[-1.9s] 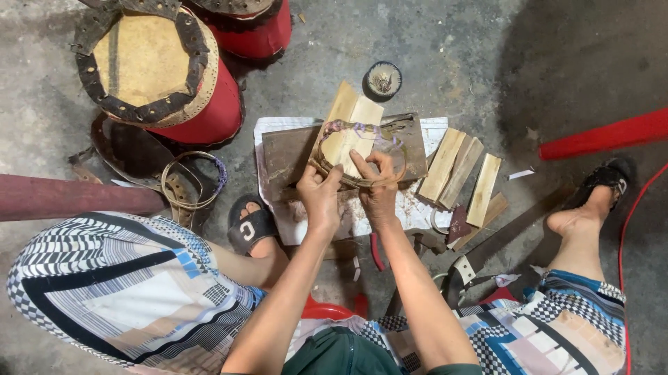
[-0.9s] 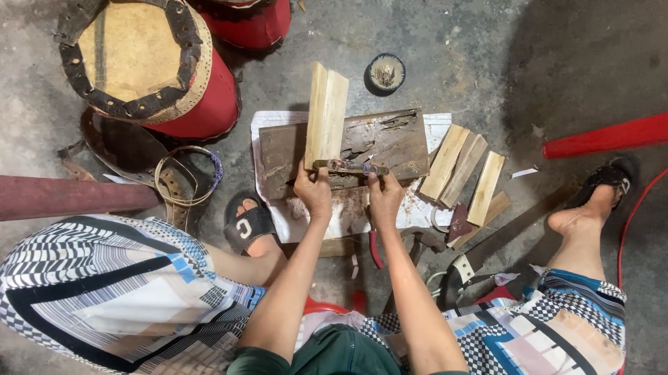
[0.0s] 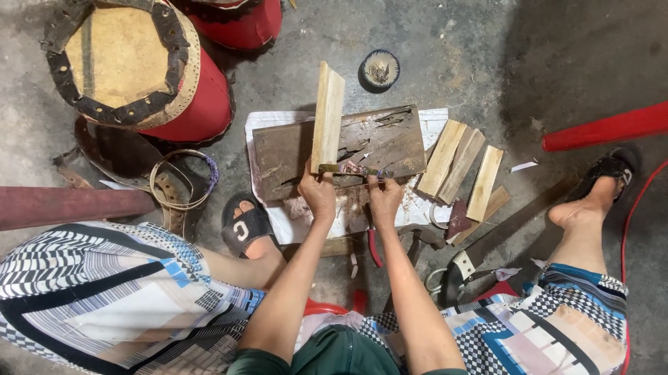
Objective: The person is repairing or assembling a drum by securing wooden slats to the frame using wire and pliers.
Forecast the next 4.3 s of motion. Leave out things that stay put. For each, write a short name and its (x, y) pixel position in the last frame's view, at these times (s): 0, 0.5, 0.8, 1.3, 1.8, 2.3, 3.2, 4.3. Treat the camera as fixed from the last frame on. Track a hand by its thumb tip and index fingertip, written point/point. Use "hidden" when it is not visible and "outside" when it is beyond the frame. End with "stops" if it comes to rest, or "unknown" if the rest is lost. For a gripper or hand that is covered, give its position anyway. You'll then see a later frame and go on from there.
single pale wooden slat: (441, 158) (441, 158) (441, 158) (449, 154) (446, 157) (415, 139) (361, 135) (360, 134)
right hand: (372, 178)/(371, 182) (423, 156)/(423, 146) (463, 204)/(466, 200) (423, 188)/(447, 178) (426, 188)/(443, 185) (400, 179)/(413, 171) (358, 183)/(365, 184) (361, 183)/(360, 190)

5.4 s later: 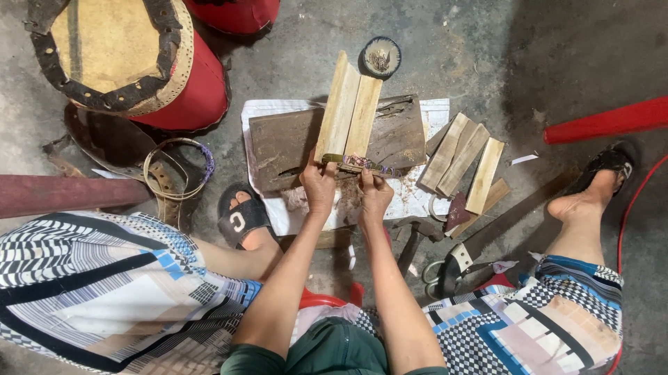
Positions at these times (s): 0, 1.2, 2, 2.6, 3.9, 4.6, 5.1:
bamboo hoop bound with wire: (360, 166) (370, 162) (368, 169) (370, 166) (370, 167) (373, 164) (375, 163)
left hand: (332, 161)/(321, 144) (342, 163)/(326, 136) (340, 176)/(323, 158) (338, 173)/(321, 155) (338, 177)/(323, 160) (348, 169)/(328, 145) (352, 163)/(331, 143)

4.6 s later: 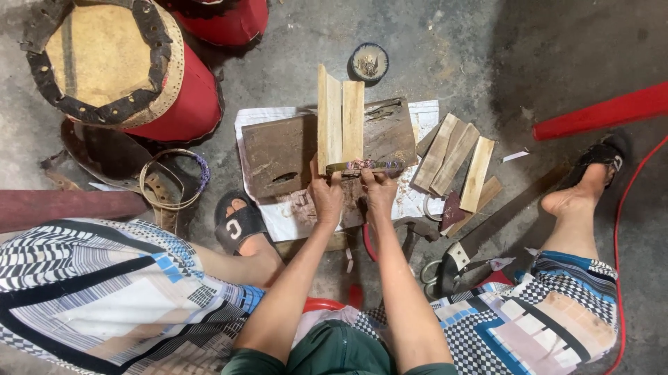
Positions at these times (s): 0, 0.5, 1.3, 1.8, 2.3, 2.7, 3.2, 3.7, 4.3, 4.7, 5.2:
pair of pale wooden slats: (330, 120) (333, 121) (332, 122) (332, 123) (335, 122) (335, 123) (335, 123) (334, 122) (334, 121) (319, 132) (319, 132)
bamboo hoop bound with wire: (364, 167) (367, 166) (364, 167) (366, 168) (367, 166) (368, 166) (370, 166) (368, 167) (369, 167) (345, 170) (338, 176)
left hand: (340, 172)/(319, 149) (343, 166)/(322, 147) (344, 170)/(327, 160) (344, 179)/(329, 166) (351, 202)/(358, 177) (354, 207)/(360, 182) (355, 207)/(361, 176) (356, 205)/(363, 183) (353, 205)/(360, 173) (316, 197)/(320, 201) (304, 191)/(283, 163)
right hand: (361, 166)/(365, 174) (363, 169)/(363, 177) (362, 167)/(363, 175) (362, 169)/(365, 178) (363, 169)/(364, 175) (366, 169)/(368, 173) (379, 186)/(386, 178) (446, 194)/(449, 192) (377, 174)/(386, 154) (368, 170)/(372, 167) (353, 182)/(373, 165)

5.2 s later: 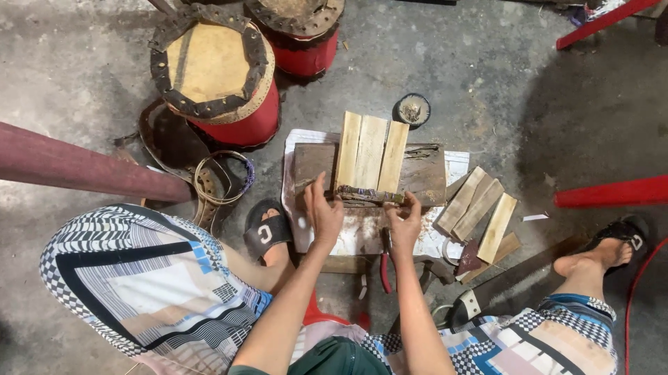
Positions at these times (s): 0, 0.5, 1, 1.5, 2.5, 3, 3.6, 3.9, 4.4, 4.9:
pair of pale wooden slats: (361, 155) (362, 154) (359, 155) (355, 159) (361, 159) (388, 185) (392, 184) (392, 184) (408, 182) (381, 173)
bamboo hoop bound with wire: (372, 196) (372, 196) (368, 187) (350, 196) (383, 195) (430, 218) (435, 215) (432, 215) (462, 192) (422, 149)
single pale wooden slat: (394, 160) (395, 161) (393, 162) (399, 163) (457, 198) stops
bamboo hoop with purple binding: (224, 177) (224, 177) (224, 177) (224, 177) (224, 177) (218, 176) (239, 172) (308, 161) (360, 185) (353, 183)
left hand: (338, 203)/(326, 174) (344, 195)/(343, 180) (342, 181)/(342, 184) (327, 191)/(327, 184) (339, 213)/(324, 180) (254, 158)/(257, 153) (256, 162)/(255, 165) (300, 142)/(306, 135) (344, 171)/(359, 164) (332, 174)/(345, 160)
right hand: (384, 204)/(405, 193) (388, 209)/(401, 189) (359, 206)/(365, 200) (383, 197)/(410, 181) (363, 196)/(368, 195) (405, 215)/(414, 212) (412, 211)/(417, 210) (413, 211)/(423, 208) (447, 187)/(457, 173) (402, 148)/(409, 141)

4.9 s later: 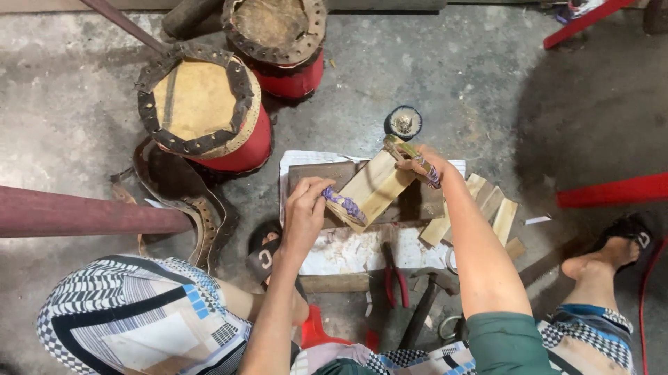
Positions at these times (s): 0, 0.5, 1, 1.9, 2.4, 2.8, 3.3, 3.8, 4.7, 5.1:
pair of pale wooden slats: (374, 189) (358, 182) (357, 186) (360, 190) (369, 188) (370, 187) (371, 172) stops
bamboo hoop bound with wire: (412, 162) (388, 150) (380, 146) (379, 142) (394, 149) (395, 147) (386, 125) (392, 127) stops
bamboo hoop with purple binding: (342, 208) (344, 198) (340, 198) (349, 202) (366, 200) (367, 207) (374, 212) (375, 215) (379, 212) (380, 212)
left hand: (322, 199)/(333, 184) (325, 197)/(335, 182) (318, 197)/(326, 178) (328, 207)/(322, 183) (338, 206)/(339, 195) (344, 220)/(337, 194) (352, 219)/(350, 189) (356, 220)/(349, 195) (356, 212)/(351, 195) (356, 213)/(356, 205)
right hand: (392, 163)/(399, 155) (370, 156)/(376, 149) (380, 143)/(379, 140) (370, 209)/(373, 209) (382, 219)/(388, 208) (383, 215)/(385, 212) (393, 204)/(395, 198) (394, 216)/(396, 212) (389, 214)/(399, 217) (395, 216)/(402, 214)

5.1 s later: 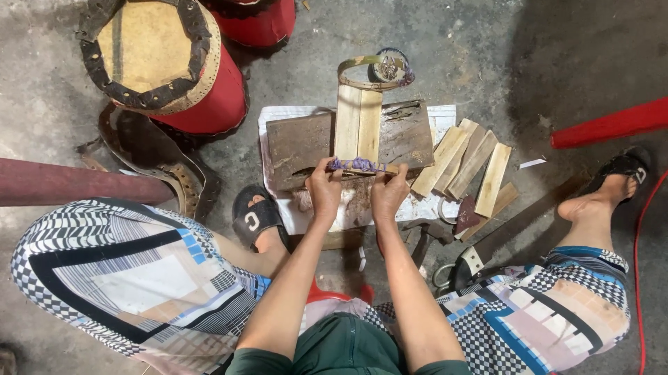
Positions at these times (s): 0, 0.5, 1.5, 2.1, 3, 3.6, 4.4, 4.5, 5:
bamboo hoop bound with wire: (375, 72) (375, 72) (370, 73) (358, 72) stops
bamboo hoop with purple binding: (365, 168) (367, 169) (359, 167) (350, 168) stops
left hand: (343, 172)/(341, 163) (343, 174)/(338, 164) (334, 171)/(332, 168) stops
right hand: (383, 172)/(390, 170) (385, 172)/(392, 167) (379, 173)/(386, 169) (378, 176)/(381, 171) (378, 177)/(381, 172) (376, 176)/(379, 170) (353, 172)/(377, 162) (353, 175)/(377, 163) (356, 183)/(377, 163)

